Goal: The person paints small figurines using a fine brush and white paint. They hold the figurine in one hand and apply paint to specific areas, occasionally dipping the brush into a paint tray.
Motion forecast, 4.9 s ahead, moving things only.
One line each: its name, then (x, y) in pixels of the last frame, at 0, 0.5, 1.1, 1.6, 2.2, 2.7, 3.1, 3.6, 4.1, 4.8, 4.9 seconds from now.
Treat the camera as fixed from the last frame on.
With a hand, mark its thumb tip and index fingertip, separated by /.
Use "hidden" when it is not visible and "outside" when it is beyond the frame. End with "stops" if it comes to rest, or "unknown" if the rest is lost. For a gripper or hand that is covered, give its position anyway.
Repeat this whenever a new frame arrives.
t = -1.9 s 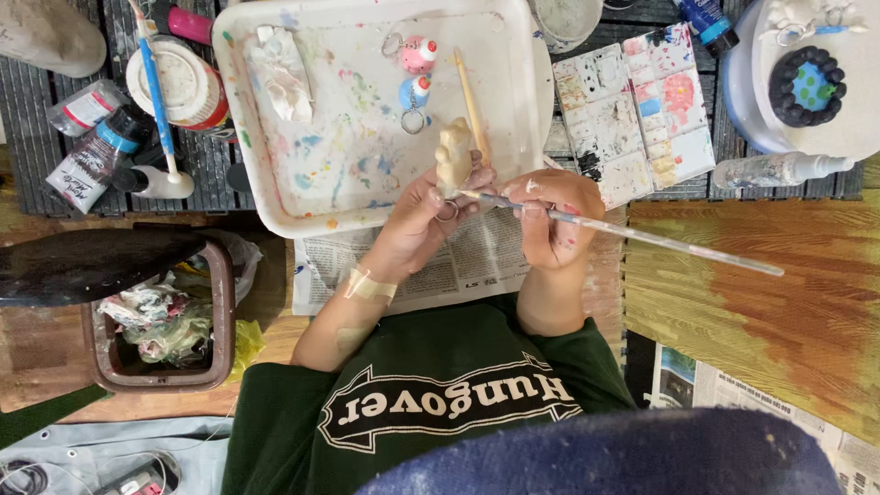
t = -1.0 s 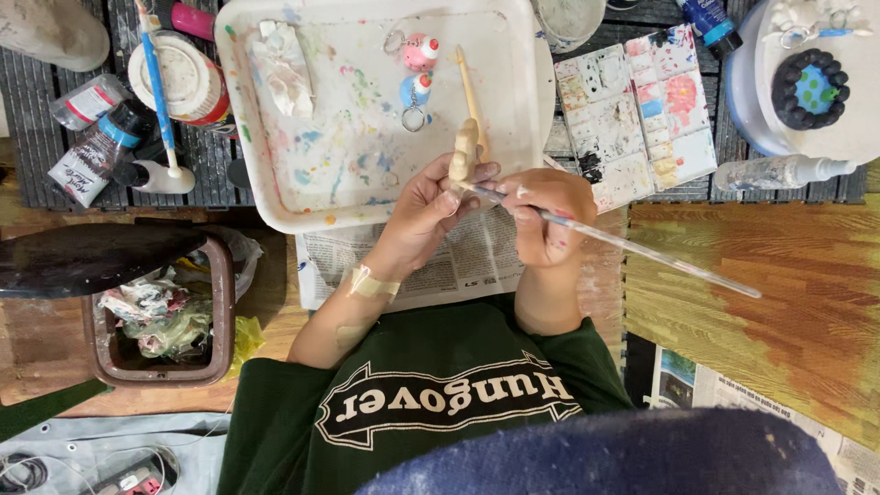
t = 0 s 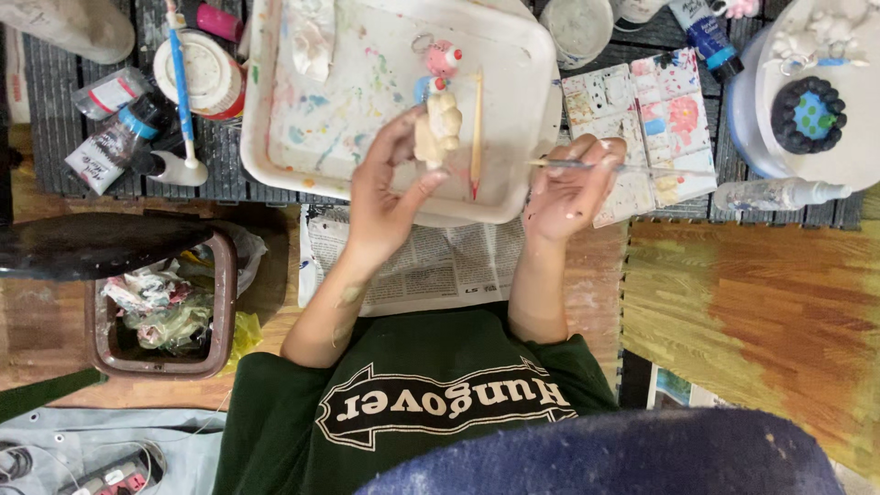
cream animal figurine keychain: (439, 131) (430, 136) (447, 141) (451, 145) (386, 151) (404, 151) (421, 148) (413, 118) (404, 112) (406, 114) (406, 121)
long clear-handled paintbrush: (612, 168) (556, 227) (557, 234) (559, 241) (561, 200) (713, 227) (746, 185) (629, 226) (457, 197) (482, 176) (489, 175)
small clear spray bottle: (778, 195) (778, 195) (778, 195) (778, 195) (778, 195) (778, 195) (776, 164) (616, 193) (430, 160) (454, 155) (463, 156)
left hand: (444, 174)/(419, 113) (436, 180)/(398, 113) (442, 178)/(411, 125) (449, 181)/(417, 126) (392, 190)/(354, 128) (408, 191)/(380, 125) (426, 187)/(401, 121) (401, 155)/(401, 106) (393, 143)/(403, 109) (385, 142)/(415, 118) (373, 138)/(418, 135)
right hand: (620, 159)/(598, 154) (498, 187)/(507, 181) (501, 191)/(504, 183) (500, 194)/(503, 185) (565, 157)/(565, 141) (713, 184)/(734, 205) (740, 147)/(793, 165) (590, 200)/(606, 217) (441, 192)/(445, 187) (444, 158)/(461, 164) (445, 156)/(470, 164)

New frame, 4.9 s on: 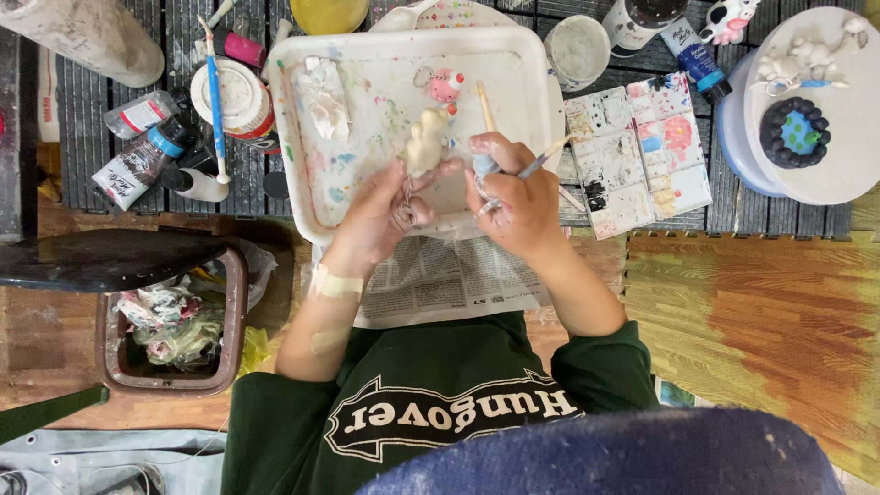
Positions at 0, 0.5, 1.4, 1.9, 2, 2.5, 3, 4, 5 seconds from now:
cream animal figurine keychain: (425, 143) (367, 164) (351, 160) (359, 157) (365, 160) (392, 171) (474, 181) (438, 177) (434, 173)
long clear-handled paintbrush: (505, 188) (459, 182) (446, 187) (448, 188) (459, 178) (545, 220) (789, 251) (585, 250) (548, 224)
small clear spray bottle: (485, 168) (426, 169) (408, 168) (415, 169) (421, 158) (531, 190) (790, 241) (774, 192) (774, 192)
left hand: (396, 158)/(435, 156) (325, 179)/(386, 172) (348, 180)/(313, 147) (352, 178)/(324, 146) (353, 178)/(333, 156) (377, 187)/(359, 167) (465, 196)/(453, 162) (423, 189)/(411, 169) (414, 188)/(411, 162)
right hand: (463, 172)/(488, 177) (411, 176)/(438, 168) (396, 180)/(422, 175) (402, 174)/(425, 175) (412, 166)/(434, 163) (506, 184)/(558, 179) (801, 219)/(838, 250) (569, 200)/(559, 195) (522, 205)/(510, 200)

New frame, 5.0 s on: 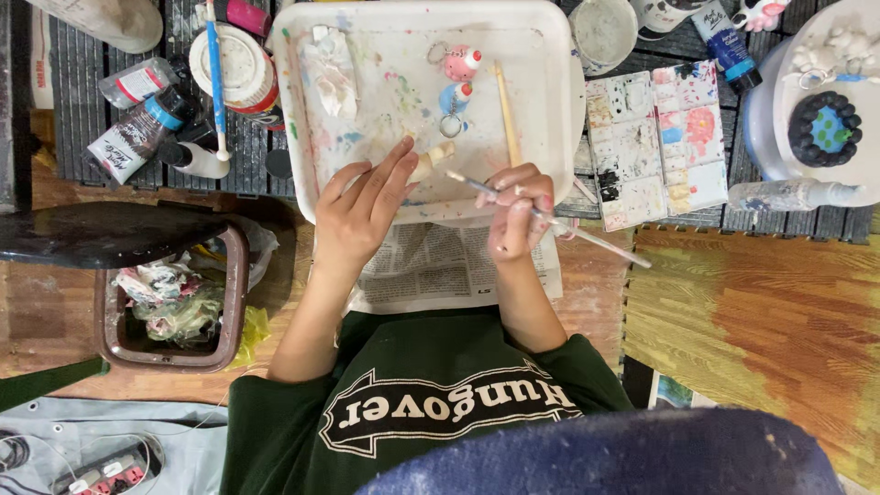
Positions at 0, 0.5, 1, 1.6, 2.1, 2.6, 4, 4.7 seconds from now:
cream animal figurine keychain: (430, 161) (430, 158) (435, 162) (431, 161) (427, 161) (426, 169) (420, 171) (414, 170)
long clear-handled paintbrush: (549, 219) (546, 231) (522, 249) (522, 247) (530, 228) (561, 223) (577, 225) (564, 213)
left hand: (409, 176)/(405, 150) (391, 174)/(408, 150) (397, 179)/(412, 154) (405, 175)/(408, 149) (412, 180)/(404, 150) (414, 182)/(397, 156) (412, 190)/(387, 157) (422, 203)/(381, 151)
right hand: (522, 197)/(510, 192) (512, 203)/(511, 195) (478, 205)/(485, 195) (489, 216)/(483, 201) (490, 201)/(482, 186) (525, 205)/(514, 196) (533, 198)/(530, 178) (531, 191)/(525, 181)

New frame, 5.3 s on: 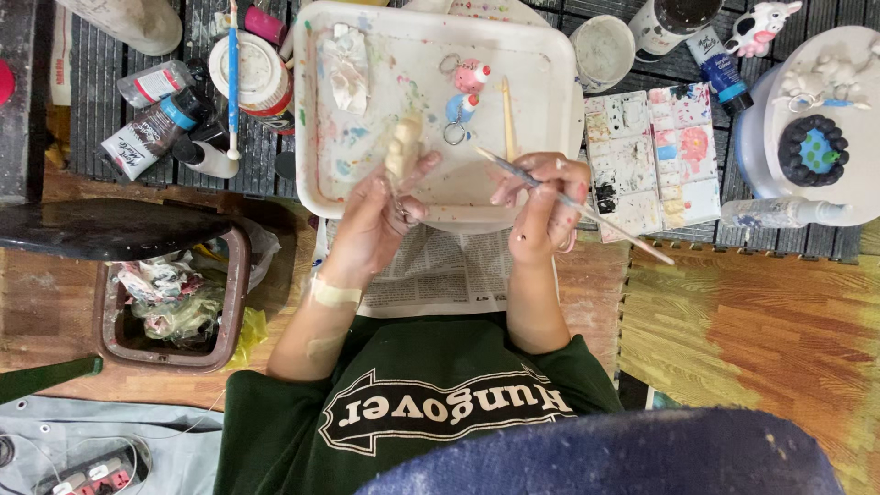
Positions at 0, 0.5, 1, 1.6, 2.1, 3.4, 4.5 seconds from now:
cream animal figurine keychain: (403, 147) (424, 172) (440, 184) (446, 181) (446, 173) (419, 162) (428, 171)
long clear-handled paintbrush: (575, 205) (567, 162) (582, 160) (580, 217) (535, 269) (583, 169) (566, 173)
left hand: (376, 173)/(416, 148) (388, 185)/(441, 177) (411, 206)/(453, 181) (421, 205)/(456, 175) (428, 202)/(453, 173) (417, 192)/(387, 149) (414, 207)/(404, 149)
right hand: (546, 182)/(542, 172) (535, 153)/(528, 148) (557, 143)/(550, 143) (542, 184)/(541, 172) (506, 226)/(502, 217) (523, 147)/(518, 140) (510, 154)/(503, 156)

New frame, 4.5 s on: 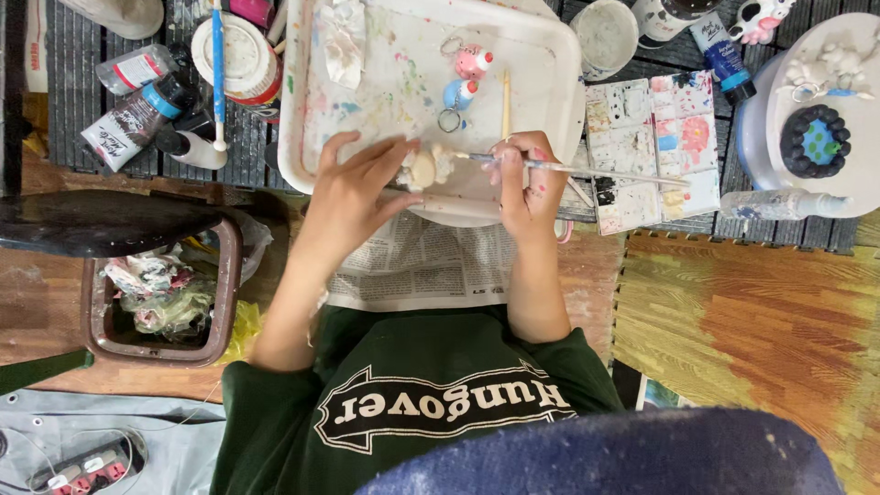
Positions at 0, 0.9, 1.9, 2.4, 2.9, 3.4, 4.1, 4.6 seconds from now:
cream animal figurine keychain: (429, 166) (426, 154) (394, 140) (395, 91) (397, 77) (395, 50) stops
long clear-handled paintbrush: (569, 169) (555, 150) (601, 137) (596, 130) (596, 129) (596, 129) (596, 128) (604, 124)
crumpled paint-stained tissue: (342, 45) (342, 45) (342, 45) (338, 40) (334, 35) (330, 31) outside outside
left hand: (414, 203)/(404, 144) (412, 191)/(415, 133) (351, 130)/(383, 90) (370, 56)/(370, 57) (358, 62)/(397, 20) (337, 47)/(335, 23) (324, 2)/outside outside
right hand: (512, 150)/(505, 152) (496, 136)/(489, 143) (546, 120)/(536, 123) (543, 116)/(533, 120) (544, 116)/(534, 120) (546, 115)/(536, 121) stops

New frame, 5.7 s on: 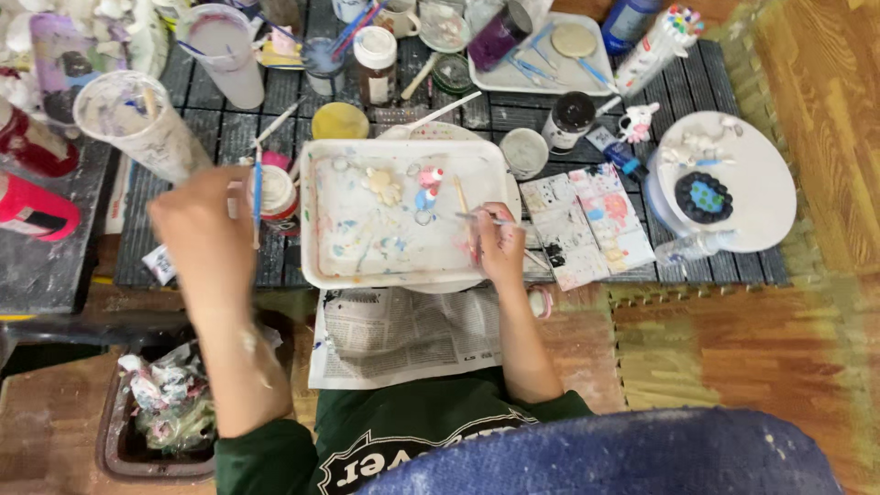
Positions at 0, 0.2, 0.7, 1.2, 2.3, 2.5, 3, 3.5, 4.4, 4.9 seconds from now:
long clear-handled paintbrush: (506, 223) (511, 249) (575, 269) (652, 262) (666, 173) (667, 186) (460, 255) (688, 306) (696, 292) (706, 306)
white animal figurine keychain: (679, 154) (679, 154) (679, 154) (679, 154) (699, 149) (660, 160) (430, 234) (469, 249) (482, 252) (484, 251)
left hand: (247, 196)/(246, 196) (400, 228)/(405, 223) (524, 245)/(534, 240) (574, 262)/(565, 259) (635, 226)/(639, 184) (642, 180)/(629, 155) (419, 248)/(419, 219) (468, 261)/(464, 234) (478, 255)/(477, 233) (478, 253)/(478, 233)
right hand: (482, 214)/(477, 214) (490, 222)/(483, 214) (575, 220)/(560, 212) (686, 265)/(674, 260) (681, 149)/(702, 145) (644, 168)/(672, 174) (432, 268)/(454, 248) (681, 287)/(664, 262) (674, 276)/(672, 282) (686, 284)/(679, 287)

